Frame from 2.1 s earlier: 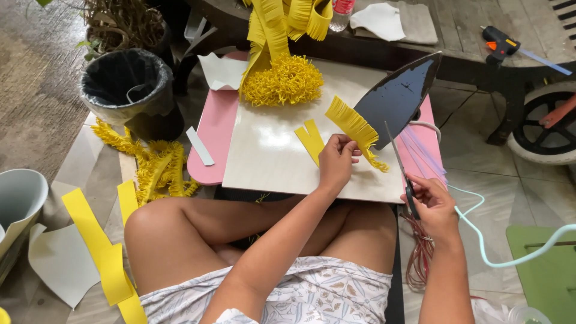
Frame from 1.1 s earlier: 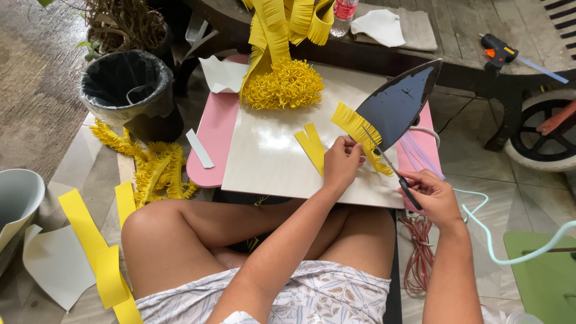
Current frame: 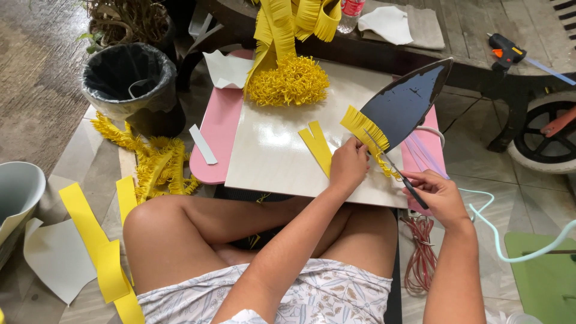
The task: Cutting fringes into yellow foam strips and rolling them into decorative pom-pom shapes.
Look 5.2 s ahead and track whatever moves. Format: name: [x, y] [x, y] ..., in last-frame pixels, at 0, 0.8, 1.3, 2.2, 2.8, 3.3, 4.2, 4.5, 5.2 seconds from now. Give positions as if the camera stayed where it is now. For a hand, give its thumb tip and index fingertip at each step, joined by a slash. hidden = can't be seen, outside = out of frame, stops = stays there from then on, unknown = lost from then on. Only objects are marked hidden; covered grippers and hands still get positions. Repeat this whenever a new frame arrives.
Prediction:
black-handled scissors: [400, 176] [397, 172] [398, 172] [396, 168] [393, 161] [392, 160] [388, 159] [388, 157] [393, 158]
left hand: [364, 147]/[364, 151] [343, 121]/[336, 114] [346, 119]/[342, 111] [340, 119]/[342, 118] stops
right hand: [404, 190]/[406, 172] [410, 186]/[407, 174] [411, 186]/[408, 178] [407, 181]/[406, 173] [406, 173]/[403, 167] [406, 173]/[405, 166] [400, 171]/[398, 165] [401, 171]/[401, 164] [409, 169]/[405, 165]

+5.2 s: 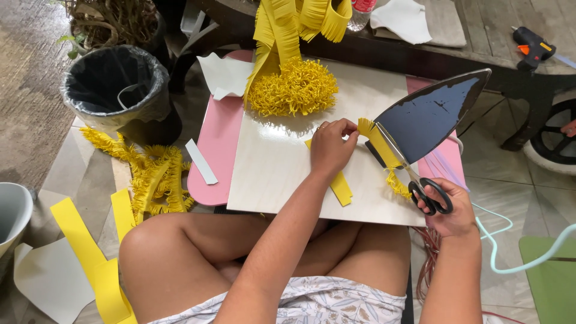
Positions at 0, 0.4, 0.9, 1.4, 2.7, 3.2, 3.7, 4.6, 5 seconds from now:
fringed yellow foam strip: [386, 153] [385, 153] [385, 153] [385, 154] [387, 157] [385, 155] [387, 158] [342, 151] [321, 178]
black-handled scissors: [412, 175] [413, 174] [414, 173] [414, 174] [413, 177] [410, 179] [409, 185] [385, 186] [350, 179]
left hand: [354, 134]/[354, 134] [355, 134]/[354, 134] [355, 134]/[354, 134] [354, 134]/[354, 134] [356, 136]/[355, 134] [353, 135]/[352, 134] [356, 136]/[355, 134] [314, 129]/[310, 126] [293, 148]/[289, 141]
right hand: [431, 189]/[426, 183] [431, 188]/[433, 188] [433, 186]/[432, 186] [433, 185]/[432, 187] [431, 190]/[431, 187] [426, 192]/[427, 192] [423, 197]/[424, 197] [386, 207]/[394, 201] [356, 185]/[366, 190]

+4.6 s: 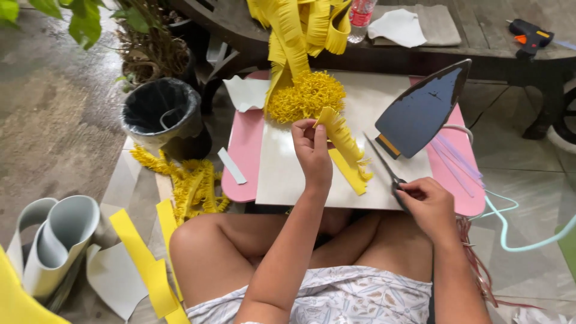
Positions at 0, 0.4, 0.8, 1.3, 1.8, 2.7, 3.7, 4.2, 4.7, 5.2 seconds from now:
fringed yellow foam strip: [345, 142] [326, 163] [331, 181] [324, 168] [313, 157] [327, 174] [347, 162] [349, 170] [334, 165] [336, 178]
black-handled scissors: [392, 175] [358, 171] [354, 162] stops
left hand: [318, 126]/[315, 124] [300, 140]/[296, 135] [312, 150]/[308, 147] [319, 168]/[320, 183] [327, 176]/[323, 187] [320, 181]/[319, 190] [345, 177]/[342, 197] [339, 174]/[336, 195] [328, 172]/[324, 192] [344, 180]/[332, 197]
right hand: [395, 194]/[402, 188] [363, 174]/[374, 179] [348, 153]/[323, 170] [340, 145]/[326, 161] [328, 164]/[333, 190] [389, 147]/[347, 154] [346, 159]/[351, 185] [366, 175]/[361, 187] [332, 172]/[334, 183] [357, 165]/[342, 196]

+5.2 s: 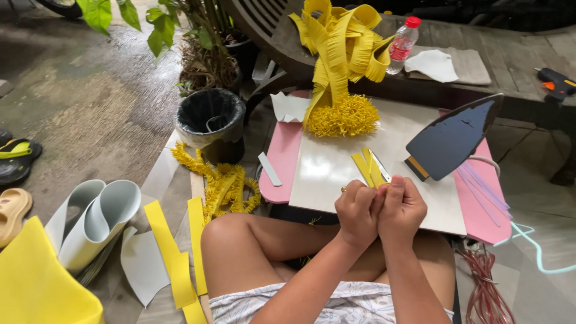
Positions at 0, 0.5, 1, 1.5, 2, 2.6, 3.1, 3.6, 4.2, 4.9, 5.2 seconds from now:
fringed yellow foam strip: [380, 185] [382, 189] [366, 172] [380, 166] [377, 168] [370, 178] [390, 183] [391, 186] [396, 194] [380, 184] [391, 196]
left hand: [388, 187]/[375, 202] [388, 186]/[372, 198] [345, 159]/[350, 176] [367, 160]/[366, 173] [397, 177]/[384, 199] [355, 169]/[355, 190] [392, 191]/[377, 209] [397, 196]/[386, 212] [367, 193]/[395, 221] [387, 192]/[401, 193] [366, 181]/[388, 200]
right hand: [400, 175]/[384, 203] [398, 175]/[382, 203] [449, 158]/[406, 165] [400, 157]/[391, 186] [411, 166]/[404, 202] [520, 219]/[458, 223] [379, 192]/[399, 201] [435, 182]/[411, 220] [427, 190]/[420, 230] [396, 193]/[399, 229] [421, 187]/[410, 218]

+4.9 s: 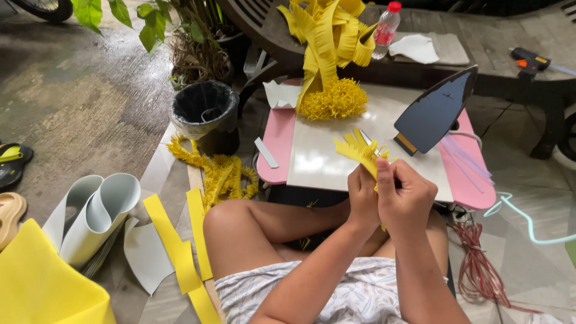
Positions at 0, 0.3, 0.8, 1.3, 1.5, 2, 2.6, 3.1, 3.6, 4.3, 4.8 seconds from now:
fringed yellow foam strip: [367, 157] [377, 167] [363, 171] [365, 174] [386, 174] [391, 165] [359, 185] [338, 178] [371, 173] [361, 175] [382, 176]
left hand: [375, 165]/[388, 165] [354, 157]/[375, 173] [348, 148]/[357, 163] [351, 159]/[359, 172] [380, 167]/[370, 181] [395, 177]/[385, 189] [341, 160]/[347, 173] [307, 159]/[316, 161] [377, 177]/[377, 181] [379, 185]/[377, 192] [368, 162]/[368, 163]
right hand: [380, 159]/[386, 193] [403, 153]/[396, 184] [430, 142]/[400, 171] [421, 154]/[389, 169] [429, 154]/[388, 163] [404, 161]/[398, 188] [440, 163]/[420, 191] [338, 205]/[353, 184] [413, 174]/[391, 179] [376, 175]/[381, 198] [397, 185]/[401, 199]

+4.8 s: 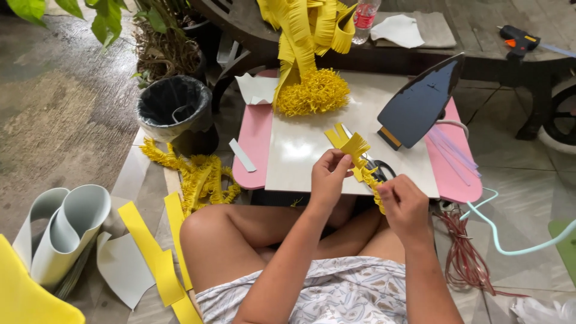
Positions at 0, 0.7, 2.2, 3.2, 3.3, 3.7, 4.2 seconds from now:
fringed yellow foam strip: [364, 171] [373, 167] [397, 162] stops
black-handled scissors: [370, 163] [386, 163] [432, 166] [422, 164] stops
left hand: [349, 156]/[349, 156] [356, 142]/[356, 142] [377, 139]/[380, 139] [380, 142]/[376, 138] [381, 144]/[380, 142] [380, 142]/[382, 145] [386, 144]/[382, 142]
right hand: [378, 182]/[383, 196] [384, 181]/[387, 165] [450, 192]/[443, 173] [438, 186]/[434, 171] [438, 185]/[433, 170] [439, 185]/[436, 174] [438, 186]/[436, 176]

